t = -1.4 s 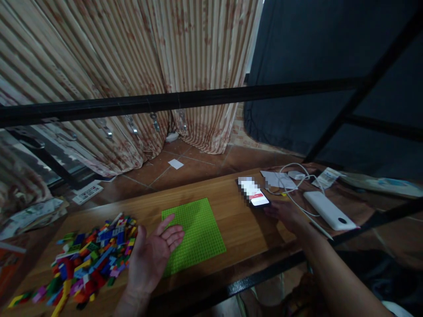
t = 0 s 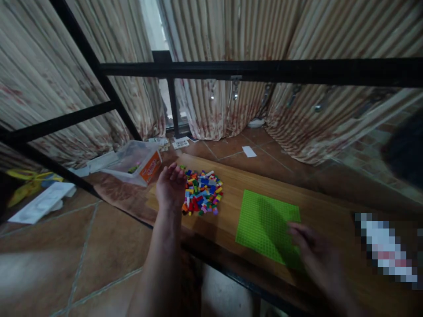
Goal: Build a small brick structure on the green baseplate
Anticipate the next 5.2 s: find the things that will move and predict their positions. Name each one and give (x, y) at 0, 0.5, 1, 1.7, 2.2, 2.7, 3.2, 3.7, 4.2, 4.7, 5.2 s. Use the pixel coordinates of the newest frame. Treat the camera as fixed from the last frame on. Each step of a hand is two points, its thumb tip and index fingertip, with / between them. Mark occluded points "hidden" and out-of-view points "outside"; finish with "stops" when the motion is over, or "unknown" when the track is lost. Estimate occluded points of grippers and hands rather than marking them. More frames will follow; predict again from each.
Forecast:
blue brick: hidden hidden (224, 187) (260, 217) (267, 215) (262, 216) (263, 216) (265, 216) (242, 210) (225, 205) (233, 210)
small gray brick: hidden hidden hidden hidden (254, 206) (248, 204) (253, 213) (251, 212) (223, 200) (220, 196) (228, 214)
left hand: (167, 168)/(175, 166) (165, 171)/(170, 169) (203, 175)/(203, 175) (259, 211)/(252, 218) (267, 211)/(261, 215) (255, 207)/(251, 214) (266, 218)/(258, 225) (266, 219)/(259, 227) (225, 204)/(224, 202) (220, 206)/(224, 198) (234, 199)/(233, 207)
right hand: (291, 231)/(287, 226) (208, 190)/(212, 181) (221, 191)/(217, 179) (261, 222)/(253, 215) (267, 215)/(262, 214) (267, 213)/(261, 217) (267, 212)/(265, 217) (268, 213)/(263, 220) (230, 209)/(227, 208) (228, 199)/(226, 196) (234, 195)/(233, 194)

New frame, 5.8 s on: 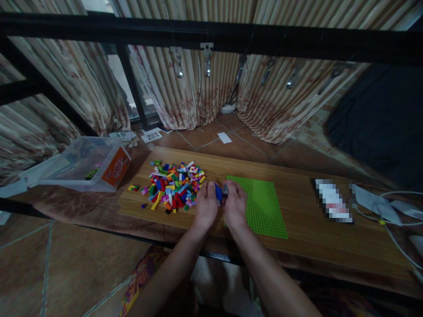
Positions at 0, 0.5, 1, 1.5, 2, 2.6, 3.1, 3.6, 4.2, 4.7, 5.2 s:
blue brick: (219, 192) (219, 192) (220, 193) (221, 195) (219, 199) (209, 195) stops
small gray brick: (225, 189) (221, 191) (216, 193) hidden hidden hidden hidden hidden hidden hidden hidden
left hand: (211, 183)/(216, 191) (212, 184)/(215, 193) (203, 180)/(207, 186) (217, 186)/(217, 191) (215, 189)/(216, 189) (178, 185)/(183, 179) (156, 180)/(161, 175) unknown
right hand: (230, 182)/(224, 185) (218, 187)/(215, 193) (222, 183)/(220, 192) (222, 184)/(221, 190) (218, 189)/(218, 193) (204, 201)/(203, 189) (179, 195)/(175, 188) (183, 187)/(183, 182) (185, 182)/(185, 180) (190, 179)/(190, 175) (188, 180)/(188, 175)

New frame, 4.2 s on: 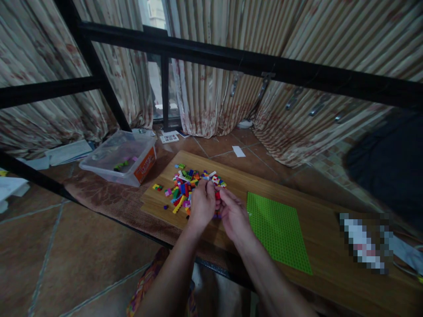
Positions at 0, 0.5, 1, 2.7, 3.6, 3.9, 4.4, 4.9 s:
gray brick: hidden (209, 195) (217, 201) (212, 196) (234, 227) stops
small white brick piece: hidden hidden hidden hidden (206, 177) (210, 183) (214, 184) (214, 191)
left hand: (212, 183)/(215, 190) (206, 181)/(211, 189) (221, 186)/(220, 196) unknown
right hand: (220, 192)/(218, 189) (224, 189)/(222, 185) (222, 190)/(219, 185) (214, 195)/(211, 193) (207, 180)/(203, 176) (211, 188)/(208, 180) (217, 181)/(212, 181) (213, 182)/(212, 187)

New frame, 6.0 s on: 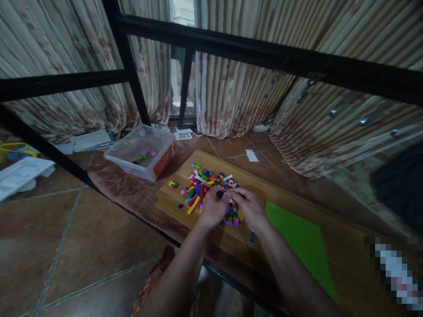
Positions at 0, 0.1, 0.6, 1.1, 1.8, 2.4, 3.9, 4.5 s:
green, blue and white brick cluster: hidden hidden hidden hidden (206, 174) (224, 181) (234, 190) (237, 194)
left hand: (231, 191)/(229, 193) (230, 192)/(229, 193) (230, 191)/(228, 191) (222, 193)/(223, 188) (215, 194)/(225, 187) (212, 174)/(223, 185) (233, 191)/(234, 199) (235, 200)/(237, 206)
right hand: (228, 191)/(226, 194) (228, 191)/(226, 194) (229, 189)/(228, 191) (227, 188)/(222, 190) (200, 182)/(201, 172) (226, 192)/(228, 165) (233, 186)/(232, 181) (236, 191)/(234, 186)

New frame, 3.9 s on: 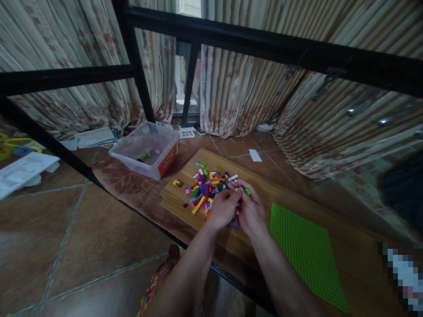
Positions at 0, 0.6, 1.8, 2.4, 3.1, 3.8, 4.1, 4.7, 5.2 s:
long red brick: hidden hidden hidden (220, 189) (226, 255) stops
left hand: (240, 191)/(241, 199) (242, 200)/(245, 207) (194, 176)/(197, 174) (222, 184)/(221, 189) (218, 184)/(220, 188) (216, 182)/(219, 184) (225, 181)/(223, 186) (220, 182)/(219, 186) (216, 189)/(216, 185)
right hand: (241, 186)/(239, 181) (244, 191)/(241, 186) (204, 197)/(200, 184) (219, 195)/(217, 179) (221, 190)/(216, 184) (227, 194)/(221, 185) (220, 193)/(220, 183) (223, 193)/(222, 190) (235, 219)/(231, 221)

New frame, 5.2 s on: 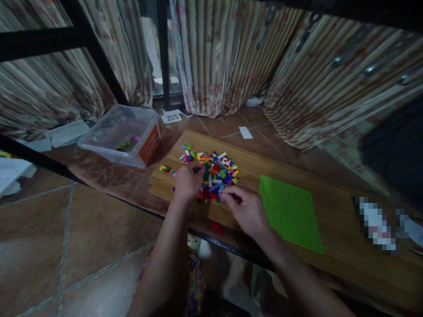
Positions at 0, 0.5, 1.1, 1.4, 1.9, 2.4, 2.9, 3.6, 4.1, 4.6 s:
gray brick: hidden (247, 207) (248, 207) (248, 206) (296, 198) (286, 198) (284, 199) stops
long red brick: (217, 228) (216, 229) (215, 206) stops
left hand: (202, 169)/(203, 166) (208, 166)/(208, 163) (216, 165)/(216, 164) (233, 168)/(232, 167) (280, 212)/(282, 201) (287, 229)/(288, 218) (276, 211)/(279, 204) stops
right hand: (223, 195)/(219, 197) (222, 233)/(221, 233) (239, 206)/(241, 200) (250, 209)/(247, 204) (305, 197)/(298, 194) (290, 201)/(285, 196) (288, 202)/(283, 199) (287, 201)/(280, 199) (289, 203)/(282, 201) (288, 203)/(281, 203)

